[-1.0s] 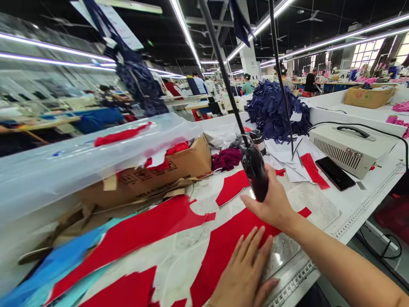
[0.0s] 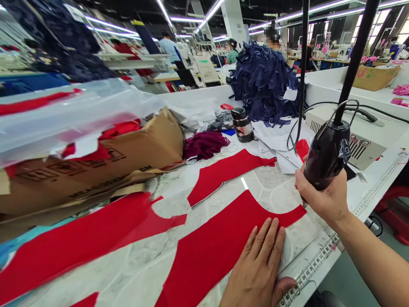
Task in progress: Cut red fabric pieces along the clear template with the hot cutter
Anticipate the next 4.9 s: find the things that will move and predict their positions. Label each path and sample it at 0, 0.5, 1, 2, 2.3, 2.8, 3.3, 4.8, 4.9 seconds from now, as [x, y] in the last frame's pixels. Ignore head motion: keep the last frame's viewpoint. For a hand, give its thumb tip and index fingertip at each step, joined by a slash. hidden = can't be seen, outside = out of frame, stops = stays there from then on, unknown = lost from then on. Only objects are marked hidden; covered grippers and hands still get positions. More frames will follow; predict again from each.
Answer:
black hot cutter tool: [327, 155] [318, 148] [268, 141] [266, 169] [253, 200] [240, 245] [228, 257] [210, 256] [211, 251]
red fabric piece: [216, 243] [216, 243] [216, 243] [201, 265] [194, 273] [193, 277] [210, 259] [224, 251] [224, 251]
left hand: [294, 278]/[286, 228] [263, 293]/[258, 237] [259, 268]/[251, 223] outside/[170, 284] outside/[179, 296] outside [197, 281]/[205, 265] outside outside
right hand: [293, 171]/[303, 167] [280, 164]/[293, 158] [227, 156]/[240, 144] [206, 181]/[232, 165] [144, 268]/[177, 230] outside unknown

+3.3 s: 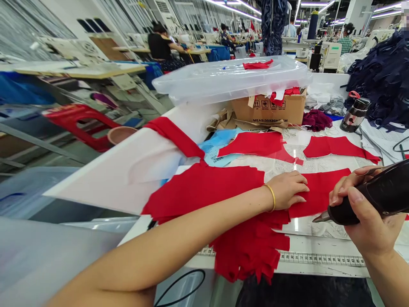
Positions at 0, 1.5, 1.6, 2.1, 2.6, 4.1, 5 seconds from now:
black hot cutter tool: [377, 193] [365, 183] [363, 181] [354, 161] [343, 162] [351, 137] [349, 143]
left hand: [304, 199]/[307, 194] [273, 216]/[293, 207] [273, 217]/[294, 207] [274, 215]/[294, 204] [275, 216]/[293, 206] [316, 238]/[316, 208] [323, 248]/[316, 207]
right hand: [345, 186]/[357, 176] [332, 176]/[345, 167] [331, 173]/[345, 164] [306, 164]/[322, 156] [299, 165]/[309, 164] [318, 139]/[329, 136] unknown

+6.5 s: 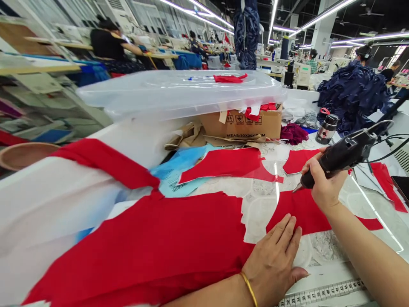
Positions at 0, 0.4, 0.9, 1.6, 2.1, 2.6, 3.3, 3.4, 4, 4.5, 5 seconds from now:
black hot cutter tool: [341, 156] [338, 155] [351, 153] [357, 152] [368, 152] [384, 155] [369, 153] [368, 154] [372, 171] [364, 195] [373, 196]
left hand: [310, 276]/[300, 229] [310, 276]/[300, 228] [310, 274]/[298, 226] [305, 270]/[294, 227] [306, 271]/[294, 229] [303, 262]/[294, 230] [300, 269]/[295, 242] [300, 267]/[295, 243] [278, 245]/[297, 226] [277, 244]/[298, 231] [278, 239]/[301, 225]
right hand: [309, 158]/[317, 153] [309, 157]/[315, 160] [322, 154]/[329, 152] [329, 153]/[337, 154] [341, 149]/[351, 150] [353, 149]/[365, 148] [342, 151]/[353, 152] [340, 152]/[351, 153] [334, 173]/[340, 171] [317, 197]/[329, 192] [321, 199]/[332, 200]

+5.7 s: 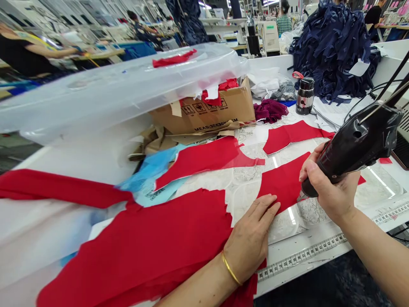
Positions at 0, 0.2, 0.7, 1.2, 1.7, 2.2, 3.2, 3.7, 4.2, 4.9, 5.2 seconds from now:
black hot cutter tool: [353, 147] [376, 138] [402, 133] outside outside outside outside [408, 161] hidden hidden hidden
left hand: [262, 220]/[282, 205] [257, 231]/[286, 208] [257, 226]/[291, 204] [289, 195]/[315, 187] [296, 190]/[322, 182] [309, 189]/[331, 184] [298, 189]/[327, 181] [228, 216]/[266, 197] [239, 234]/[267, 219] [239, 229]/[265, 214] [247, 207]/[249, 204]
right hand: [305, 160]/[317, 159] [320, 154]/[331, 148] [335, 148]/[347, 146] [345, 146]/[356, 145] [360, 143]/[371, 154] [373, 140]/[384, 148] [388, 138]/[395, 142] [354, 159]/[363, 152] [270, 187]/[287, 177] [265, 184]/[278, 173] [299, 164]/[311, 159]

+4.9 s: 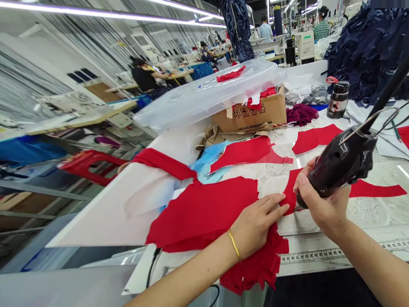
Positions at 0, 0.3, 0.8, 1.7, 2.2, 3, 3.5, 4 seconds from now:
black hot cutter tool: [339, 164] [397, 147] outside [407, 120] stops
red fabric piece: [293, 188] [293, 188] [330, 183] [222, 194] [217, 214] [236, 189] stops
red fabric piece: [317, 138] [317, 138] [317, 138] [317, 138] [317, 138] [322, 136] [308, 138] [310, 139]
left hand: [267, 215]/[290, 207] [274, 197]/[276, 196] [289, 196]/[276, 200] [192, 170]/[194, 163] [174, 226]/[181, 218] [298, 158]/[296, 154] [296, 154]/[293, 150] [294, 151]/[290, 148]
right hand: [296, 175]/[308, 167] [328, 161]/[341, 158] [365, 169]/[384, 138] [308, 205]/[314, 201] [304, 219]/[310, 216] [361, 201]/[358, 206] unknown

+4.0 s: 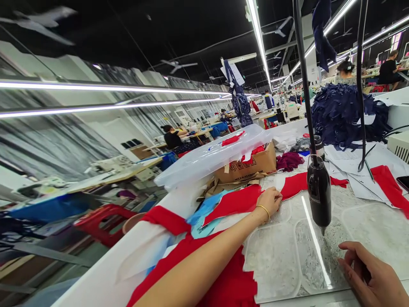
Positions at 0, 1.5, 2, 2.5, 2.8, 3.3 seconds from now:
red fabric piece: [297, 183] hidden [302, 306] [322, 298] [319, 267] [315, 252]
right hand: [341, 260]/[339, 251] [356, 280]/[348, 277] [341, 282]/[336, 280] [380, 243]/[378, 249] [373, 212]/[367, 206] [375, 220]/[361, 216]

